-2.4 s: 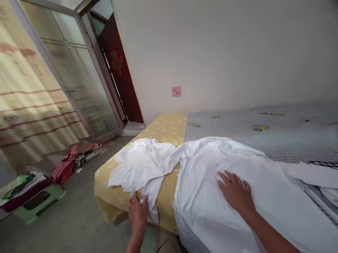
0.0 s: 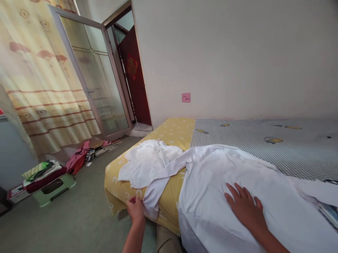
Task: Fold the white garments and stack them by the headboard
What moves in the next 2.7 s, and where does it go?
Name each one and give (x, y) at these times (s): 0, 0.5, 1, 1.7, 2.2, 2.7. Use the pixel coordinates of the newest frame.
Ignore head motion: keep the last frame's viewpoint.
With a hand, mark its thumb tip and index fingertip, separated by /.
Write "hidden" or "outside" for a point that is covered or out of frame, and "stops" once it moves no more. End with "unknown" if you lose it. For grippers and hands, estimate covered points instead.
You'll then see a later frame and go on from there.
white long-sleeved shirt: (234, 193) (237, 199) (246, 198) (246, 198) (252, 196) (252, 196)

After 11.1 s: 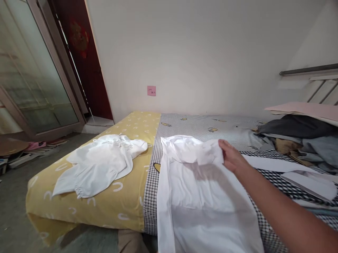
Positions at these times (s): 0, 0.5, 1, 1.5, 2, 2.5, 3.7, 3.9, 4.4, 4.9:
white long-sleeved shirt: (203, 193) (204, 194) (206, 196) (209, 198) (208, 197) (211, 193) (205, 190) (205, 189) (206, 190) (210, 185)
right hand: (213, 144)/(217, 148) (225, 157)/(228, 160) (185, 215)/(177, 220) (180, 243)/(181, 244) outside/(174, 245) (178, 248)/(176, 236) unknown

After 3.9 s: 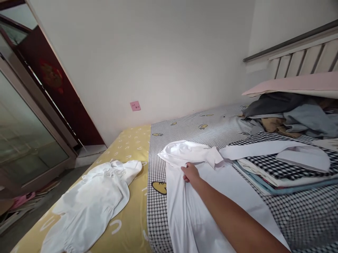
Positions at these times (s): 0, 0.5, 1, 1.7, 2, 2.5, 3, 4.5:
white long-sleeved shirt: (211, 197) (212, 198) (215, 191) (204, 180) (203, 179) (207, 179) (208, 181) (207, 169)
right hand: (181, 168)/(183, 166) (178, 184)/(174, 176) (180, 180)/(176, 175) (180, 160)/(178, 156) (185, 154)/(186, 157) (197, 154)/(195, 152) (180, 160)/(179, 155) (189, 152)/(185, 151)

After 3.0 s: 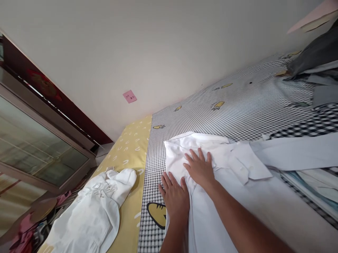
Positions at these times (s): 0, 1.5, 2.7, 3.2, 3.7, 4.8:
white long-sleeved shirt: (232, 197) (228, 187) (232, 231) (232, 231) (232, 231) (231, 223)
left hand: (182, 179)/(169, 173) (178, 155)/(174, 150) (167, 215)/(164, 197) (173, 209)/(173, 189) (182, 210)/(178, 193) (184, 211)/(179, 193)
right hand: (185, 164)/(184, 156) (196, 156)/(189, 155) (198, 212)/(182, 199) (225, 244)/(207, 223) (269, 161)/(239, 152) outside

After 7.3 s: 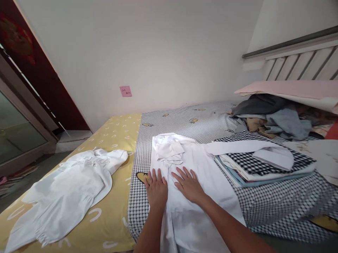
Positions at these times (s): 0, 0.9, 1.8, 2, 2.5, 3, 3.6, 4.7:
white long-sleeved shirt: (193, 188) (193, 188) (193, 188) (193, 188) (193, 188) (195, 191) (194, 193) (194, 196)
left hand: (162, 179)/(159, 170) (161, 189)/(158, 178) (161, 202)/(159, 188) (163, 232)/(162, 211) (152, 246)/(147, 243) (160, 241)/(159, 243) (168, 249)/(173, 242) outside

